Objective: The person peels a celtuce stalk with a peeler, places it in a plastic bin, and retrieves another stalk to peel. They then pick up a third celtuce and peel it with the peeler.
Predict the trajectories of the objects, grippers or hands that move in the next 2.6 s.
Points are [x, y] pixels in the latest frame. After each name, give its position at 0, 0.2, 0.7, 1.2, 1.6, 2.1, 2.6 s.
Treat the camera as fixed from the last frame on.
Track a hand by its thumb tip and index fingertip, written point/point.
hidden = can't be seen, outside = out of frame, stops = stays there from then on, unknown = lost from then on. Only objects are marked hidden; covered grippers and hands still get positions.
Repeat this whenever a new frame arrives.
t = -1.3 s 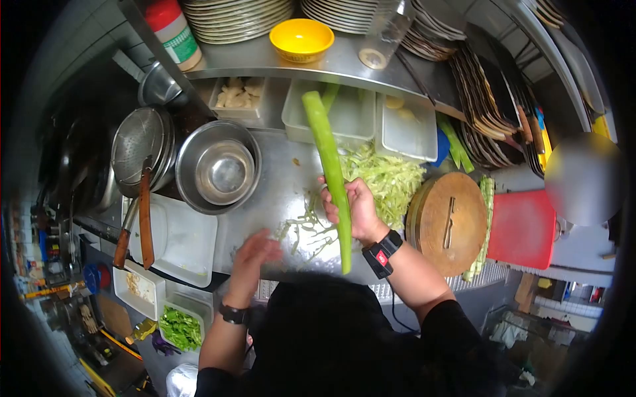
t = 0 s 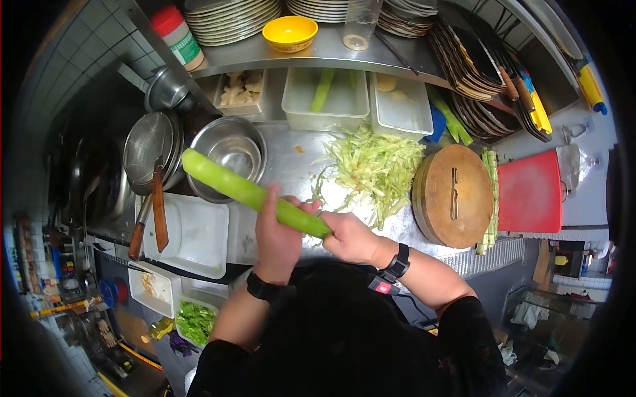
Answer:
long peeled celtuce stalk: [253, 195] [261, 197] [308, 164] [330, 214] [332, 193] [379, 103] [338, 95]
short thin celtuce tip: hidden hidden [335, 218] [397, 195] [410, 194] [401, 162] hidden
left hand: [269, 194]/[279, 186] [271, 199]/[282, 202] [322, 214]/[309, 186] [292, 264]/[306, 223] [257, 205]/[280, 191] [252, 230]/[273, 214] [241, 256]/[256, 239]
right hand: [323, 237]/[320, 233] [321, 251]/[318, 243] [312, 206]/[313, 198] [380, 183]/[365, 165] [400, 172]/[393, 161] [413, 121]/[419, 117] [341, 114]/[350, 100]

